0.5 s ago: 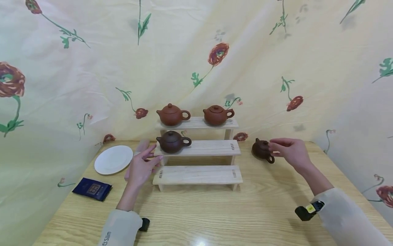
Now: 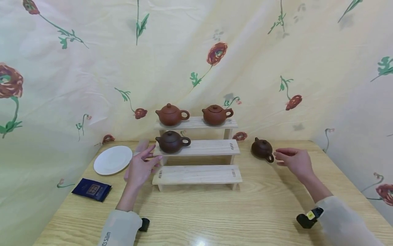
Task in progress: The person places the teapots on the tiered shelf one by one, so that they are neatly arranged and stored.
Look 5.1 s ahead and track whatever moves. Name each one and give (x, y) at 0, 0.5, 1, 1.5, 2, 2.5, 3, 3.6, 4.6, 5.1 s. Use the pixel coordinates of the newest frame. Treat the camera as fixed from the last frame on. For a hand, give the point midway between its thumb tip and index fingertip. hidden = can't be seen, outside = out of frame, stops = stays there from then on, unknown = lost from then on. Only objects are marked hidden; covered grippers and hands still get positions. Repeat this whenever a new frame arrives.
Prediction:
dark brown clay teapot: (262, 148) (262, 148) (262, 149) (262, 145) (262, 141) (261, 140) (258, 141) (248, 140) (221, 140) (217, 140)
right hand: (282, 151) (276, 157) (276, 157) (279, 154) (282, 149) (284, 145) (283, 143) (273, 140) (244, 138) (241, 140)

